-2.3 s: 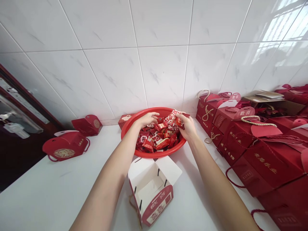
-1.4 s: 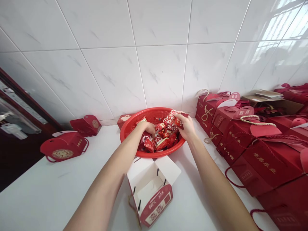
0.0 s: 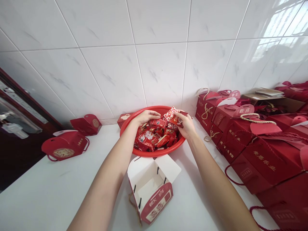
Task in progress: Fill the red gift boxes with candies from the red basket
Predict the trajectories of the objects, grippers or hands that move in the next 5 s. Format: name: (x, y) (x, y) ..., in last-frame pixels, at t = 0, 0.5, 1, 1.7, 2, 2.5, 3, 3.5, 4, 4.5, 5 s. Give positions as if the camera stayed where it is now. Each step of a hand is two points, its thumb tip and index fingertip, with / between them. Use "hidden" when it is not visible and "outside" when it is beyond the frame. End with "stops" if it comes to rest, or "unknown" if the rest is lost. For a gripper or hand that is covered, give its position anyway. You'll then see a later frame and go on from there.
red and white patterned candy: (170, 115) (171, 114) (171, 114) (171, 114) (161, 122) (152, 141) (146, 159) (148, 163) (152, 164) (152, 160) (125, 208)
red candy packet with gold print: (182, 114) (183, 114) (183, 114) (184, 113) (177, 113) (176, 121) (169, 135) (171, 138) (172, 140) (169, 142) (163, 152)
red snack packet with black character: hidden hidden (161, 125) (162, 111) (150, 119) (135, 140) (135, 138) (138, 138) (142, 140) (136, 137) (131, 136)
left hand: (163, 119)/(161, 116) (162, 123)/(162, 120) (162, 121)/(163, 119) (166, 110)/(163, 111) (152, 117)/(155, 115) (146, 142)/(146, 127) (146, 141)/(145, 124) (143, 131)/(143, 136) (147, 135)/(145, 139) (143, 132)/(143, 131) (136, 129)/(136, 129)
right hand: (174, 112)/(176, 112) (174, 112)/(177, 113) (175, 112)/(177, 113) (174, 111)/(176, 112) (163, 115)/(165, 114) (158, 126)/(164, 125) (153, 146)/(158, 142) (156, 149)/(160, 146) (158, 151)/(160, 149) (156, 152)/(160, 151) (153, 156)/(151, 159)

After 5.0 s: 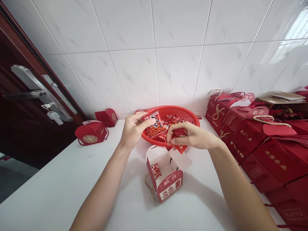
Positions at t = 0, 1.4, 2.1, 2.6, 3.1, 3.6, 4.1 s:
red gift box with tan rope handles: (165, 174) (165, 174) (166, 180) (172, 179) (171, 181) (171, 180) (168, 181)
red candy packet with gold print: (180, 140) (162, 177) hidden hidden hidden hidden hidden
red snack packet with black character: (154, 124) (166, 142) (165, 180) (165, 180) hidden hidden hidden
left hand: (157, 119)/(156, 120) (167, 137)/(168, 127) (151, 179)/(158, 159) (165, 177)/(159, 165) (162, 174)/(164, 158) (172, 171)/(175, 160) (168, 178)/(163, 167)
right hand: (171, 142)/(169, 145) (168, 136)/(163, 124) (182, 162)/(187, 159) (173, 176)/(183, 171) (181, 188)/(184, 178) (174, 188)/(181, 165) (166, 201)/(173, 176)

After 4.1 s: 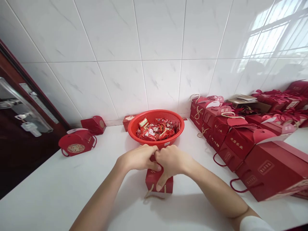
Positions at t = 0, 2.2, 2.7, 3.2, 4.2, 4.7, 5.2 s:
red gift box with gold emblem and red handles: (77, 142) (77, 142) (79, 142) (93, 137) (163, 161) (160, 163) (160, 168)
left hand: (159, 170)/(154, 162) (156, 143)/(157, 141) (88, 126)/(79, 121) (89, 128)/(91, 126) (156, 160)/(158, 172) (153, 169)/(157, 174) (149, 169)/(142, 177)
right hand: (158, 190)/(164, 170) (188, 80)/(190, 77) (155, 125)/(155, 126) (155, 131)/(154, 127) (174, 171)/(165, 158) (173, 162)/(183, 162) (157, 164)/(170, 168)

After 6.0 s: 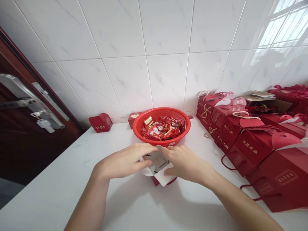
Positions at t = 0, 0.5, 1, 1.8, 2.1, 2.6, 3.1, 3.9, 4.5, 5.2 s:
red gift box with gold emblem and red handles: (159, 166) (155, 177) (163, 171) stops
red snack packet with white label: hidden hidden hidden (154, 129) (154, 121) (155, 124) (157, 121) (169, 115) (173, 114) (173, 114)
left hand: (153, 162)/(162, 157) (151, 168)/(151, 162) unknown
right hand: (167, 171)/(165, 160) (167, 187)/(174, 167) (177, 173)/(176, 157) (165, 126)/(164, 126) (164, 121)/(165, 118) (166, 115)/(170, 119) (164, 118)/(167, 116) (171, 115)/(172, 115) stops

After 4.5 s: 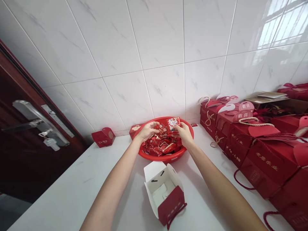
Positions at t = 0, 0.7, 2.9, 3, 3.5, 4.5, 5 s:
small dark red candy: hidden hidden hidden (163, 136) (160, 126) (166, 127) (168, 127)
left hand: (160, 132)/(160, 124) (160, 133)/(159, 124) (165, 141)/(163, 140) (162, 142)/(161, 141) (161, 133)/(162, 132) (164, 124)/(165, 128) (157, 141)/(158, 140)

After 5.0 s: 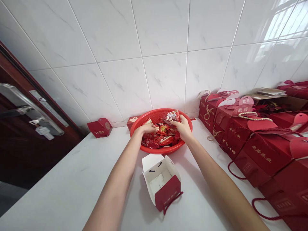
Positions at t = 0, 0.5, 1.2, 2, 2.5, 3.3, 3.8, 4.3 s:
red snack packet with white label: (173, 117) (173, 118) (173, 116) (173, 116) (172, 117) (151, 149) (159, 186) (156, 190)
small red candy with gold mark: hidden hidden hidden (148, 125) (158, 161) (162, 191) hidden hidden
left hand: (155, 133)/(155, 132) (154, 133)/(156, 130) (148, 141)/(151, 142) (150, 123)/(153, 119) (158, 154)/(168, 144) (149, 178)/(153, 167) (143, 185)/(151, 172) (137, 187)/(145, 173)
right hand: (171, 121)/(173, 118) (170, 121)/(173, 118) (171, 120)/(173, 115) (171, 120)/(172, 117) (170, 120)/(172, 117) (155, 151)/(159, 148) (167, 176)/(159, 179) (164, 183)/(158, 171)

